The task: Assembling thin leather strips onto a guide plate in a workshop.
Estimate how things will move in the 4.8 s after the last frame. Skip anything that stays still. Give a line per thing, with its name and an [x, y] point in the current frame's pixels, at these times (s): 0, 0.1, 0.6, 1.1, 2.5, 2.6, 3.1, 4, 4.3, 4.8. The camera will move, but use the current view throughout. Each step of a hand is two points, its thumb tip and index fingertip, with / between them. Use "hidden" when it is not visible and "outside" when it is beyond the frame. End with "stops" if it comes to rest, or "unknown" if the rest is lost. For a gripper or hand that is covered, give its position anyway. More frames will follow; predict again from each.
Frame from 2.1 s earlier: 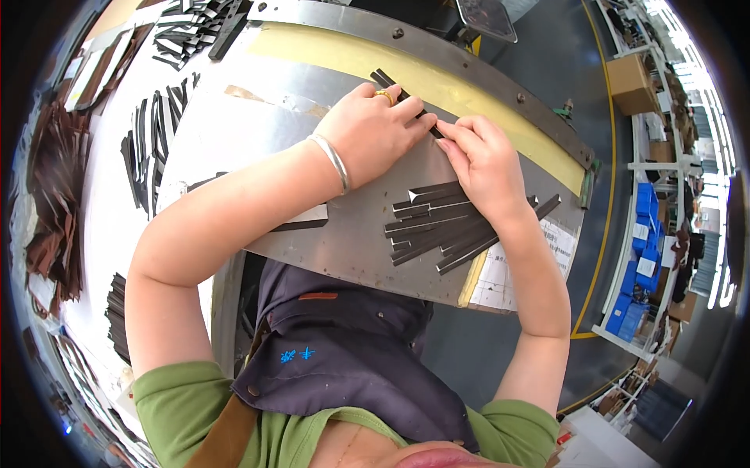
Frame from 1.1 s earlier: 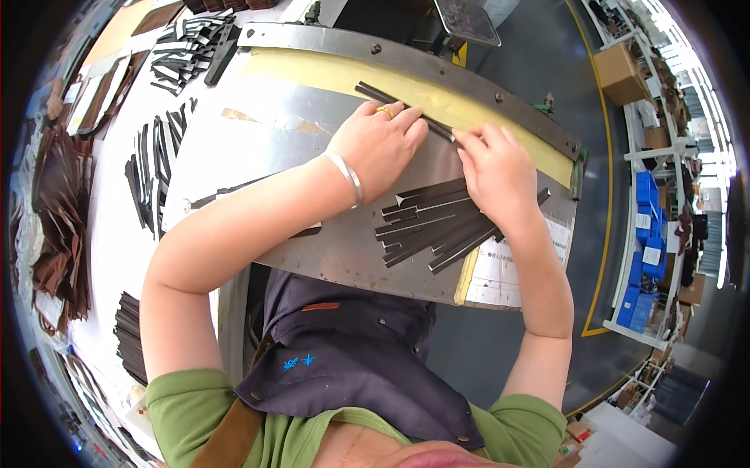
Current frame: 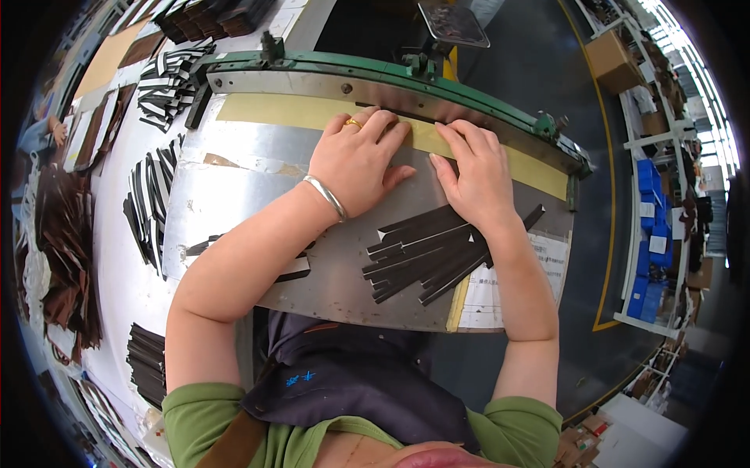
black leather strip: [404, 113] [405, 112] [417, 143] [458, 145] hidden hidden hidden hidden hidden hidden
bunch of black leather strips with white backing: [287, 264] [287, 264] [287, 264] [287, 264] [275, 229] [270, 224] [264, 220] [232, 249] [234, 235] [233, 230]
left hand: [406, 166]/[405, 125] [402, 160]/[405, 125] [403, 150]/[398, 135] [421, 159]/[415, 159] outside unknown
right hand: [437, 159]/[444, 129] [438, 157]/[445, 130] [446, 152]/[454, 133] [486, 135]/[496, 99] [307, 217]/[314, 198] [310, 216]/[323, 201] [315, 218]/[301, 197] [267, 212]/[252, 196] [270, 195]/[256, 182] [270, 190]/[256, 178]

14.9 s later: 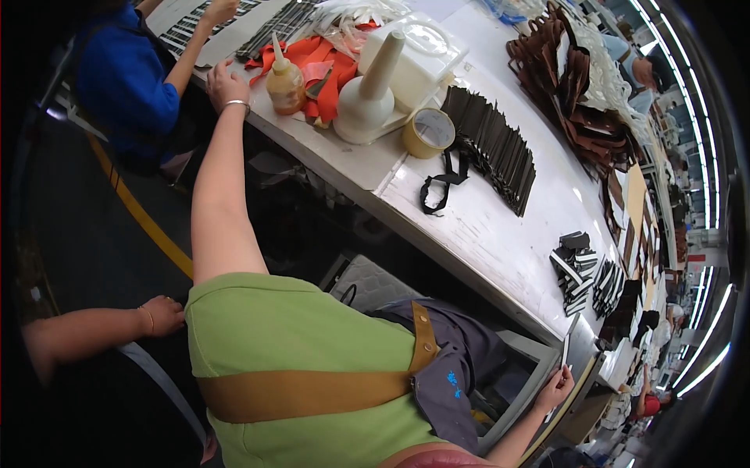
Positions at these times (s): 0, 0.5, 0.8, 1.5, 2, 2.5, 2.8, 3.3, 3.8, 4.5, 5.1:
dark leather strip: [260, 39] [260, 39] [260, 36] [261, 34] [263, 36] [262, 37] [262, 35] [263, 36] [263, 35] [276, 43] hidden
left hand: [233, 75]/[232, 62] [251, 56]/[253, 46] [248, 48]/[245, 54] [242, 51]/[250, 57] [248, 49]/[250, 49] [246, 51]/[249, 51] [245, 51]/[249, 51] [245, 52]/[248, 51] [250, 50]/[252, 50] [280, 59]/[278, 54] [219, 77]/[207, 72]

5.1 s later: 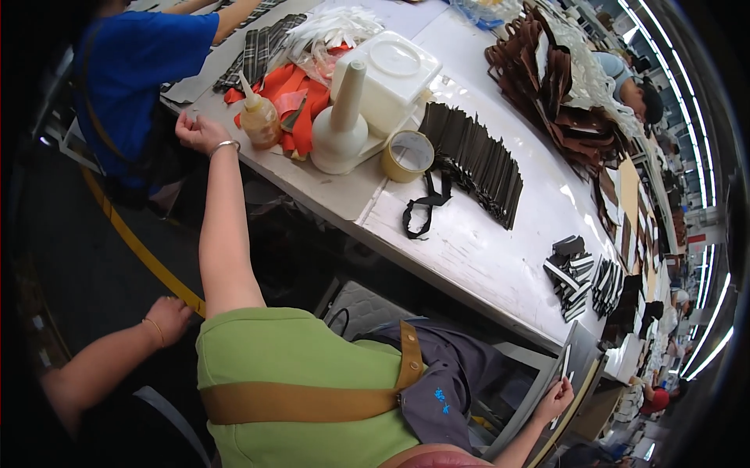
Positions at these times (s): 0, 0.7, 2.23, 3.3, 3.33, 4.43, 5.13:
bunch of black leather strips with white backing: [566, 366] hidden [550, 435] [551, 432] [551, 432] [553, 439] [553, 439]
black leather strip with white backing: hidden hidden [550, 402] [546, 397] [545, 395] [548, 436] [550, 433]
left hand: [197, 114]/[185, 110] outside/[572, 462] [543, 411]/[546, 417] [546, 395]/[554, 398] [545, 393]/[553, 394] [532, 435]/[551, 429] [533, 436]/[550, 432]
right hand: [561, 382]/[565, 379] [551, 384]/[556, 380] [524, 444]/[529, 444] [525, 446]/[532, 443] [526, 445]/[534, 441] [530, 445]/[537, 445] [531, 444]/[542, 442]

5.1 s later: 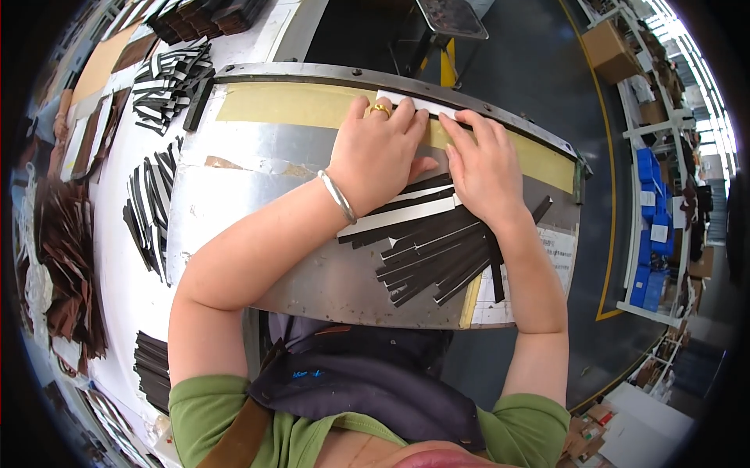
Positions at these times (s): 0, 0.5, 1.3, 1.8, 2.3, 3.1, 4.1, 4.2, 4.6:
bunch of black leather strips with white backing: [396, 218] [396, 218] [396, 218] [396, 218] [396, 218] [384, 208] [377, 207] [361, 206] [369, 180]
black leather strip with white backing: [422, 106] [427, 114] [445, 135] [427, 104] [432, 113] [405, 153] [408, 161] [405, 164] hidden
left hand: [426, 157]/[418, 113] [430, 158]/[419, 117] [443, 189]/[446, 158] [434, 158]/[418, 112] [430, 156]/[420, 114] [345, 192]/[336, 180] [350, 189]/[345, 178] [326, 184]/[321, 177] [342, 164]/[346, 158]
right hand: [451, 147]/[447, 118] [451, 149]/[447, 121] [474, 143]/[462, 123] [452, 144]/[447, 119] [456, 143]/[449, 121] [446, 156]/[454, 157] [426, 170]/[426, 157] [427, 174]/[428, 162] [441, 166]/[431, 147]

